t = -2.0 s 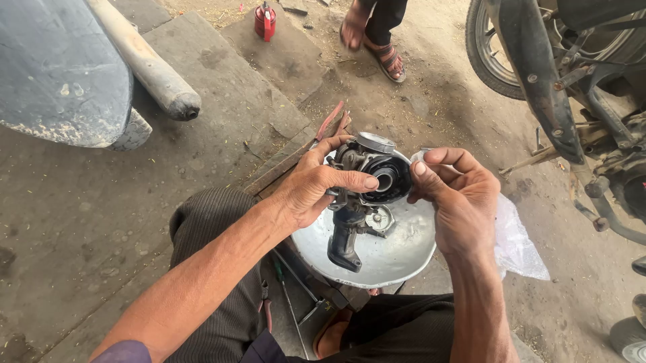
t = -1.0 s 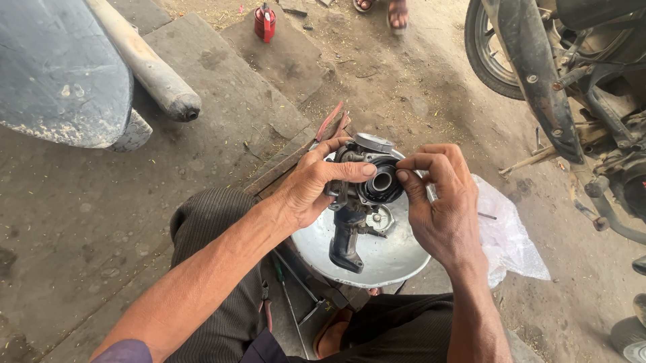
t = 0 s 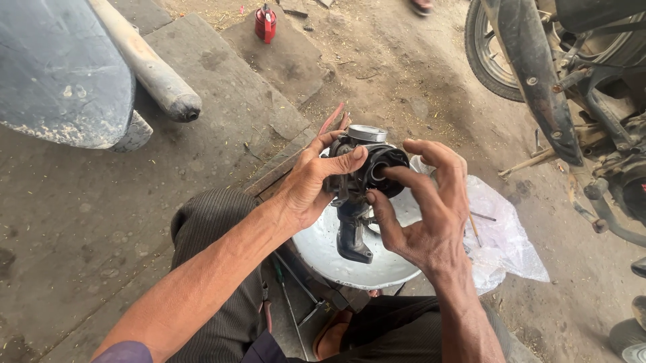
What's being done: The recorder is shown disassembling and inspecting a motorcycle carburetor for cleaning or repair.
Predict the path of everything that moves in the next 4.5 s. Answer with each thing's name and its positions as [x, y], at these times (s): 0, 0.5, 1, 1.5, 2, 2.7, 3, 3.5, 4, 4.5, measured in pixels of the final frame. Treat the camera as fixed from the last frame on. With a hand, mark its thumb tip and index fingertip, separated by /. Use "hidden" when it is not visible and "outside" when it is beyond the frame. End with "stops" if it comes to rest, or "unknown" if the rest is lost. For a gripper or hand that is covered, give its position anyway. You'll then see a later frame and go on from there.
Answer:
left hand: [358, 151]/[354, 136] [364, 175]/[351, 139] [363, 172]/[351, 141] [356, 141]/[356, 146] [360, 147]/[354, 143] [361, 147]/[351, 138] [360, 145]/[351, 138] [357, 145]/[349, 141] [361, 163]/[352, 141] [366, 171]/[356, 144]
right hand: [371, 193]/[388, 171] [374, 191]/[391, 158] [405, 177]/[417, 154] [359, 203]/[376, 175] [365, 207]/[382, 181] [363, 197]/[385, 179] [364, 197]/[388, 179] [363, 197]/[388, 182] [377, 195]/[391, 152] [381, 192]/[391, 158]

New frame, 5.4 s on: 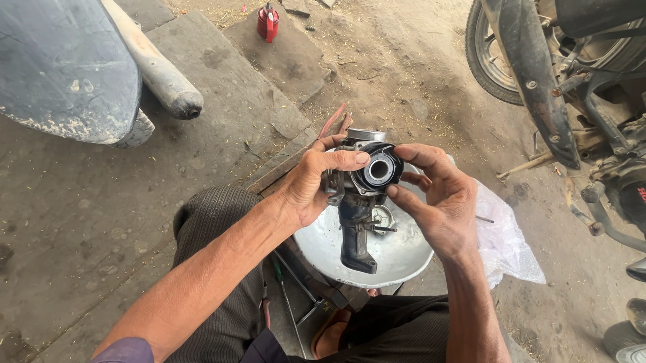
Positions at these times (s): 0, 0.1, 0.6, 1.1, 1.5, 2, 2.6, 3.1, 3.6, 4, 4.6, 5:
metal motorcycle carburetor with black rubber diaphragm: [361, 189] [363, 187] [361, 184] [360, 177] [359, 173] [360, 170] [357, 164] [358, 163] [358, 162] [365, 172] [366, 179] [363, 182]
left hand: [358, 157]/[358, 141] [357, 160]/[354, 138] [350, 172]/[346, 132] [349, 168]/[340, 129] [350, 168]/[337, 121] [350, 166]/[338, 119] [349, 162]/[327, 119] [351, 163]/[328, 118] [348, 159]/[331, 117] [356, 177]/[346, 117] [358, 169]/[352, 120] [359, 174]/[348, 132]
right hand: [387, 193]/[398, 154] [385, 193]/[399, 152] [381, 191]/[403, 147] [399, 174]/[407, 162] [403, 175]/[401, 167] [404, 171]/[411, 164] [395, 173]/[409, 162] [387, 175]/[401, 163] [386, 177]/[398, 163] [422, 162]/[418, 151] [406, 167]/[406, 157] [382, 179]/[388, 159]

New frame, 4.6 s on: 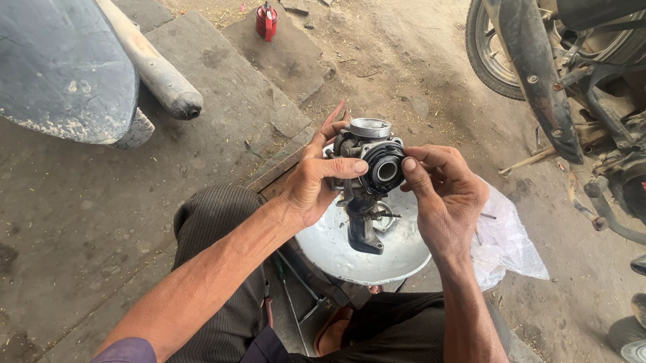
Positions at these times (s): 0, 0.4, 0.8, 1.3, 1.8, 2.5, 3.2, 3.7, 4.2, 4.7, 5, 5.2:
metal motorcycle carburetor with black rubber diaphragm: [366, 176] [363, 180] [360, 182] [363, 183] [359, 183] [357, 184] [356, 185] [355, 185] [355, 182] stops
left hand: [358, 167]/[351, 118] [359, 172]/[348, 130] [365, 184]/[350, 128] [360, 174]/[352, 132] [363, 156]/[354, 130] [366, 163]/[356, 135] [369, 166]/[357, 135] [367, 165]/[353, 137] [354, 146]/[351, 136] [348, 136]/[344, 131] [348, 135]/[350, 133] [346, 133]/[358, 137]
right hand: [406, 164]/[407, 154] [382, 177]/[388, 156] [394, 184]/[394, 173] [403, 184]/[407, 160] [395, 175]/[397, 158] [392, 179]/[403, 169] [382, 193]/[388, 173] [393, 188]/[406, 181] [400, 172]/[411, 160] [378, 187]/[379, 180] [379, 187]/[382, 178] [372, 187]/[388, 165]

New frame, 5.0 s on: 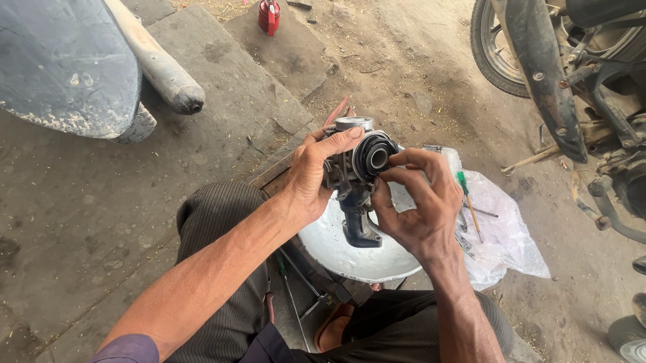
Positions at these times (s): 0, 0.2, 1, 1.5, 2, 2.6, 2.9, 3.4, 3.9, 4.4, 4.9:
metal motorcycle carburetor with black rubber diaphragm: [356, 172] [357, 175] [360, 175] [351, 165] [360, 174] [361, 177] [366, 177] [364, 179] [366, 180] [362, 183] [361, 185]
left hand: [354, 131]/[355, 129] [352, 129]/[363, 133] [366, 146]/[349, 124] [349, 127]/[334, 118] [366, 147]/[349, 122] [368, 147]/[354, 126] [369, 174]/[359, 128] [372, 168]/[355, 125] [368, 155]/[360, 129] [354, 130]/[371, 142] [351, 119]/[361, 116]
right hand: [384, 184]/[387, 174] [377, 184]/[394, 161] [372, 185]/[377, 172] [388, 183]/[388, 180] [370, 187]/[376, 173] [374, 186]/[383, 176] [387, 189]/[392, 173] [382, 185]/[392, 177] [378, 186]/[392, 175] [401, 186]/[406, 169] [400, 179]/[403, 168]

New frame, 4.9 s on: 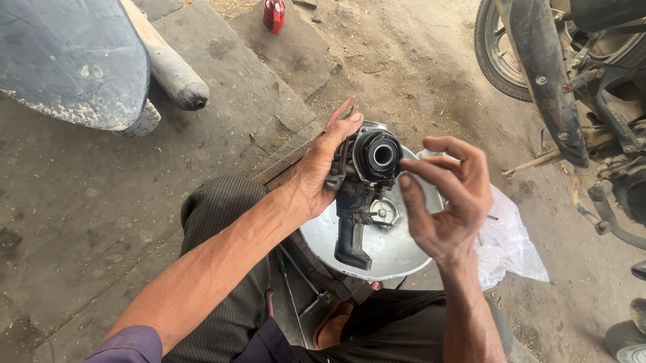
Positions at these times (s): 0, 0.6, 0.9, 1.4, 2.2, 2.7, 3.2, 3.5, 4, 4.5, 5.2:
left hand: [355, 114]/[365, 111] [366, 132]/[351, 132] [362, 129]/[347, 125] [367, 134]/[344, 124] [359, 126]/[371, 132] [357, 127]/[373, 128] [363, 133]/[359, 128] [365, 146]/[356, 121] [374, 159]/[365, 131] [375, 161]/[362, 132] [380, 172]/[365, 139]
right hand: [403, 175]/[407, 165] [386, 190]/[391, 175] [378, 178]/[389, 167] [389, 170]/[391, 172] [385, 177]/[391, 164] [384, 174]/[390, 162] [378, 181]/[385, 164] [414, 166]/[422, 154] [410, 174]/[413, 166] [411, 180]/[406, 164] [415, 183]/[416, 174]

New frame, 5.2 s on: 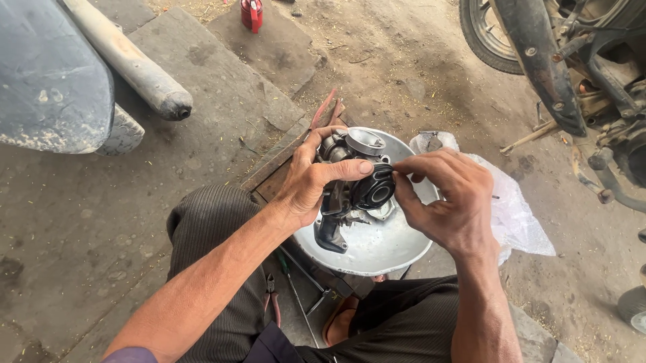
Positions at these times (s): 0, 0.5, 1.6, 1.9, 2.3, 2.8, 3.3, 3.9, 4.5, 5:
metal motorcycle carburetor with black rubber diaphragm: [350, 184] [353, 185] [349, 181] [348, 183] [351, 178] [362, 173] [358, 185] [345, 182] [362, 174] [366, 177]
left hand: [362, 168]/[349, 135] [358, 162]/[351, 136] [358, 153]/[340, 129] [354, 152]/[340, 132] [335, 125]/[363, 131] [347, 159]/[360, 131] [331, 174]/[337, 138] [316, 162]/[333, 142] [341, 158]/[358, 139] [352, 155]/[370, 130]
right hand: [401, 176]/[400, 167] [416, 164]/[422, 160] [362, 189]/[389, 155] [360, 192]/[388, 154] [374, 184]/[396, 143] [393, 169]/[406, 136] [379, 191]/[400, 149] [360, 210]/[396, 143] [391, 183]/[406, 136] [398, 170]/[397, 144]

